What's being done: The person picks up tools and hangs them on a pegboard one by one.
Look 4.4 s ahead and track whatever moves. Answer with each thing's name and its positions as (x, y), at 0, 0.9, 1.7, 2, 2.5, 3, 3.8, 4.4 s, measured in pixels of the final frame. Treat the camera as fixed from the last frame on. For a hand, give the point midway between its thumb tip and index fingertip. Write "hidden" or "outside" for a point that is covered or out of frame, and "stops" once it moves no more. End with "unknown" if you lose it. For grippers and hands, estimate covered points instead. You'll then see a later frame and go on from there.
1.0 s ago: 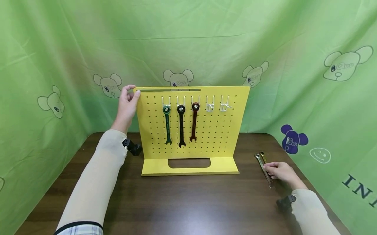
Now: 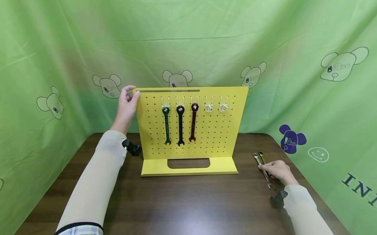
silver wrench: (263, 170) (264, 170) (259, 163) (252, 157) (237, 144) (224, 132) (216, 128) (209, 125)
right hand: (270, 170) (272, 168) (266, 160) (260, 153) (244, 142) (232, 129) (225, 126) (219, 124)

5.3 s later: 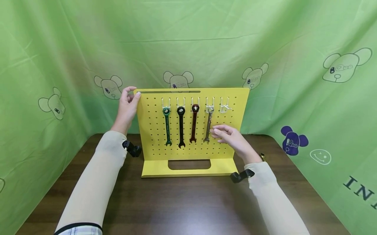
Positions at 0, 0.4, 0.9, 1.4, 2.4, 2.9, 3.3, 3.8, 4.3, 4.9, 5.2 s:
gold wrench: (264, 159) (264, 159) (264, 159) (264, 159) (268, 169) (268, 169) (268, 169) (271, 169) (271, 169) (269, 162) (267, 157)
right hand: (224, 129) (230, 134) (243, 143) (263, 155) (278, 168) (277, 169) (278, 169) (279, 169) (279, 168) (277, 163) (273, 158)

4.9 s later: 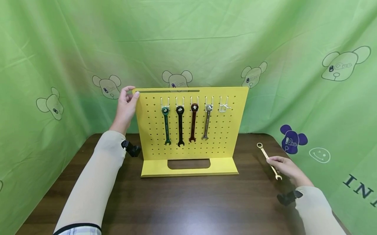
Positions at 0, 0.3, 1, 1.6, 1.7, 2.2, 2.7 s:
gold wrench: (269, 161) (266, 156) (255, 139) (241, 129) (239, 129) (233, 126) (227, 124)
right hand: (277, 162) (272, 156) (263, 141) (250, 130) (248, 129) (242, 128) (236, 126)

